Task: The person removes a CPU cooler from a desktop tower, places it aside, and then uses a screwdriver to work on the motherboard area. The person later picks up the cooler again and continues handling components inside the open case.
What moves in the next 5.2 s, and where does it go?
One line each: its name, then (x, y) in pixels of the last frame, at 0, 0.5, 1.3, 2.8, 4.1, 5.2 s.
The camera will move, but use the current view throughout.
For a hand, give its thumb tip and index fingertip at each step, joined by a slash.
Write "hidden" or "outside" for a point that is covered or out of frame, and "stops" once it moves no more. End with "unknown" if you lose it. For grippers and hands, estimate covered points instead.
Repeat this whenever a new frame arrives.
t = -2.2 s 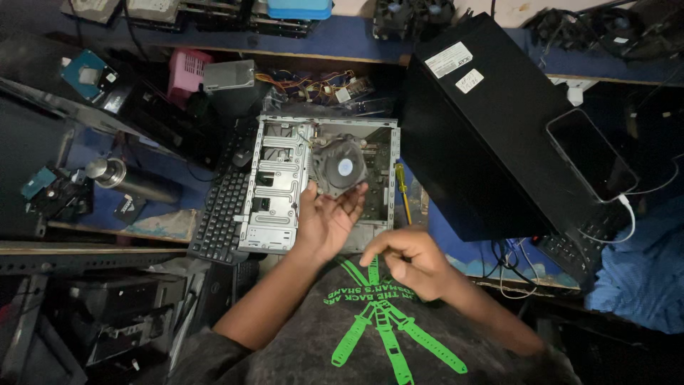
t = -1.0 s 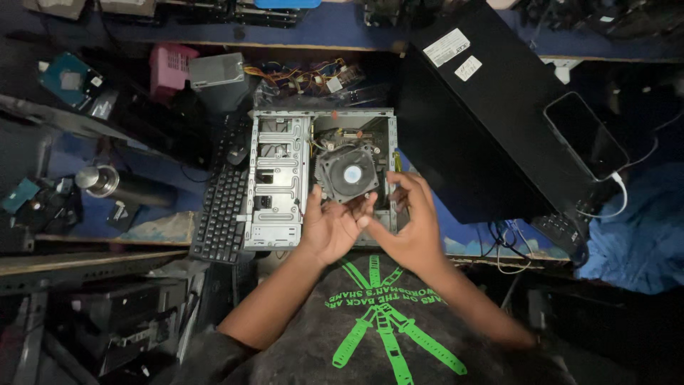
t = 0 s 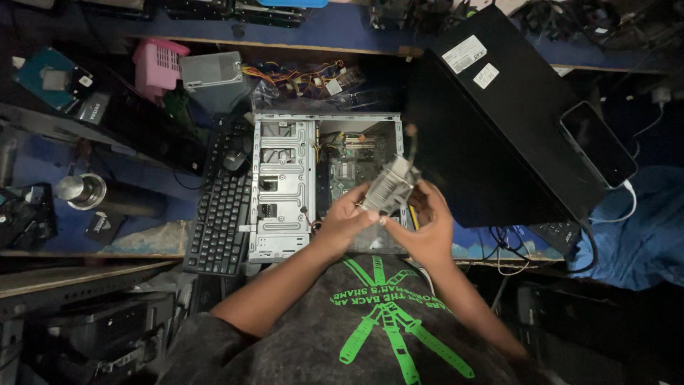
CPU cooler with fan and heatsink: (391, 187) (392, 187) (373, 188) (362, 178) (472, 141) (545, 113)
left hand: (375, 214)/(381, 183) (373, 208)/(379, 186) (340, 199)/(379, 189) (332, 188)/(372, 184) (379, 219)/(384, 191) (350, 202)/(352, 196)
right hand: (383, 219)/(412, 179) (381, 218)/(407, 179) (361, 220)/(402, 180) (372, 228)/(385, 188) (459, 153)/(499, 128) (435, 165)/(440, 157)

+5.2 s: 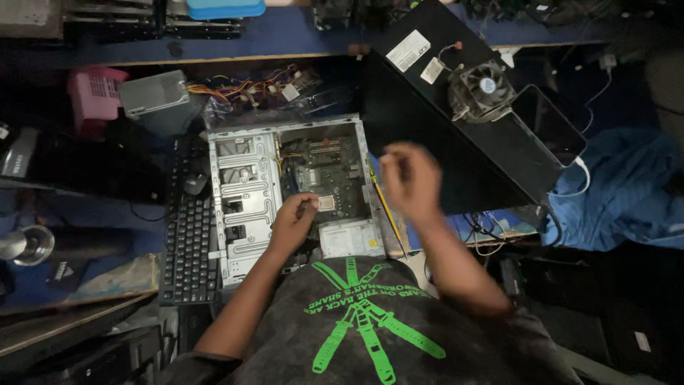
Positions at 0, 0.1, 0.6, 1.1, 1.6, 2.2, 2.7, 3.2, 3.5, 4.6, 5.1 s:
black smartphone with white charging cable: (548, 125) (548, 125) (548, 125) (548, 125) (548, 125) (548, 125) (548, 125) (548, 125) (548, 125) (491, 182) (495, 178)
left hand: (315, 205)/(316, 198) (319, 204)/(320, 192) (305, 189)/(311, 173) (292, 174)/(293, 161) (290, 173)/(293, 163) (291, 173)/(292, 162) (307, 183)/(311, 170) (330, 203)/(328, 202) (325, 206)/(334, 195) (351, 204)/(356, 192) (348, 207)/(354, 196)
right hand: (387, 158)/(391, 150) (359, 185)/(360, 167) (346, 196)/(343, 185) (318, 195)/(316, 172) (322, 180)/(315, 167) (323, 179)/(316, 168) (343, 185)/(343, 183) (340, 190)/(346, 189) (474, 170)/(505, 158) (462, 207)/(511, 176) (476, 202)/(523, 165)

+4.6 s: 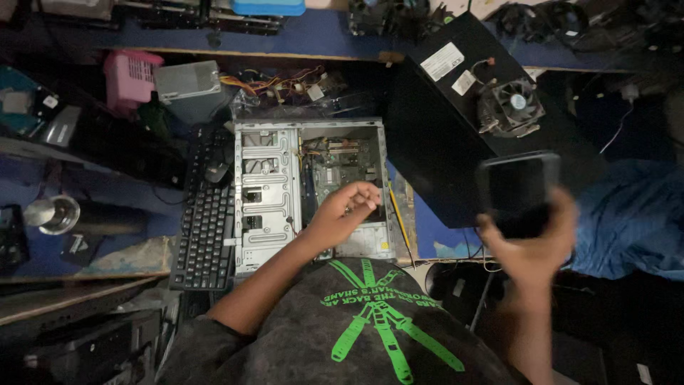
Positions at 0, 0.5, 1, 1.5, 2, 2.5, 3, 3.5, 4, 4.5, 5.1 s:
black smartphone with white charging cable: (519, 197) (521, 193) (565, 153) (558, 152) stops
left hand: (371, 207)/(378, 196) (368, 210)/(375, 199) (357, 209)/(363, 198) (351, 205)/(356, 194) (334, 187)/(334, 178) (337, 188)/(336, 175) (329, 179)/(328, 168) (333, 183)/(331, 178) stops
right hand: (485, 219)/(540, 192) (499, 215)/(551, 182) (546, 181)/(587, 160) (541, 175)/(572, 162) (517, 168)/(528, 167) (347, 202)/(342, 187) (362, 180)/(359, 170) (356, 183)/(355, 178) stops

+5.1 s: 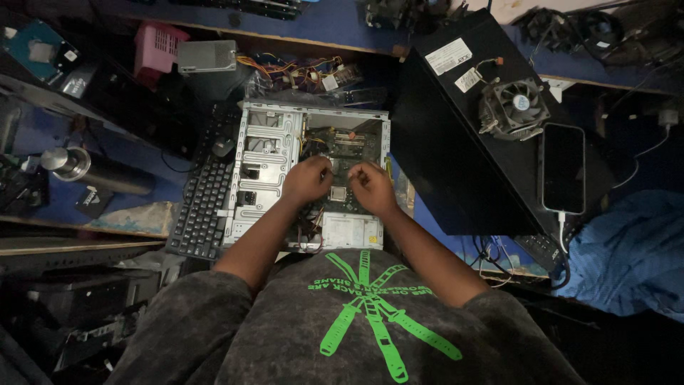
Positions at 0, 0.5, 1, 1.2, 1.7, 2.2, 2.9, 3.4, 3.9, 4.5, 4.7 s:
left hand: (329, 174)/(328, 169) (328, 171)/(328, 167) (327, 168)/(327, 163) (326, 167)/(328, 162) (318, 158)/(321, 153) stops
right hand: (353, 179)/(352, 175) (354, 178)/(353, 174) (360, 169)/(359, 168) (360, 168)/(359, 168) (363, 167)/(361, 166) (363, 168)/(363, 170) (362, 170)/(360, 169) (361, 168)/(359, 168) stops

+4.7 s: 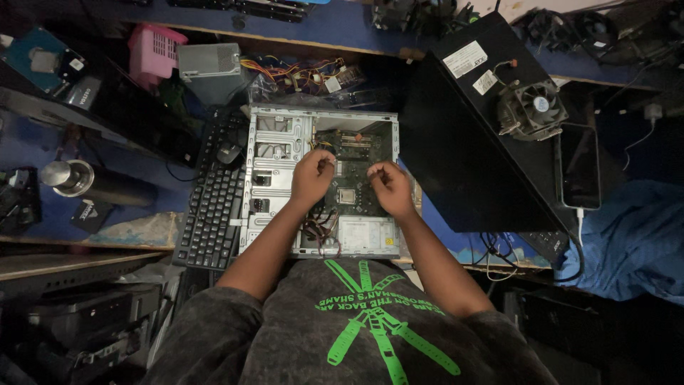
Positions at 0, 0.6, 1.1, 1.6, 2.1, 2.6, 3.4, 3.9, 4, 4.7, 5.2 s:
left hand: (330, 164)/(331, 160) (321, 159)/(324, 150) (320, 194)/(319, 183) (320, 195)/(321, 184) (319, 194)/(320, 186) (330, 203)/(330, 196) (320, 192)/(320, 191) stops
right hand: (371, 173)/(371, 173) (373, 173)/(373, 174) (382, 169)/(380, 167) (390, 166)/(387, 163) (380, 163)/(377, 165) (337, 190)/(338, 167) (346, 173)/(348, 175) (362, 168)/(358, 164) (358, 175)/(356, 167) (357, 180)/(359, 179) (351, 183)/(353, 179)

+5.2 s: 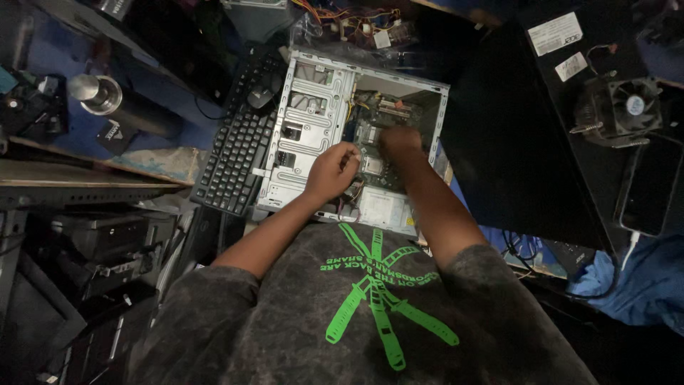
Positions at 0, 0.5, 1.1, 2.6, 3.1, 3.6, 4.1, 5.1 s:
left hand: (357, 160)/(355, 155) (357, 160)/(356, 157) (360, 158)/(358, 153) (359, 159)/(358, 155) (360, 160)/(359, 155) (360, 160)/(359, 156) (371, 168)/(377, 156) (369, 144)/(369, 146)
right hand: (386, 151)/(389, 148) (387, 143)/(390, 143) (389, 152)/(391, 148) (388, 153)/(391, 150) (388, 158)/(392, 150) (380, 158)/(385, 155) (412, 146)/(411, 141) (411, 147)/(413, 144)

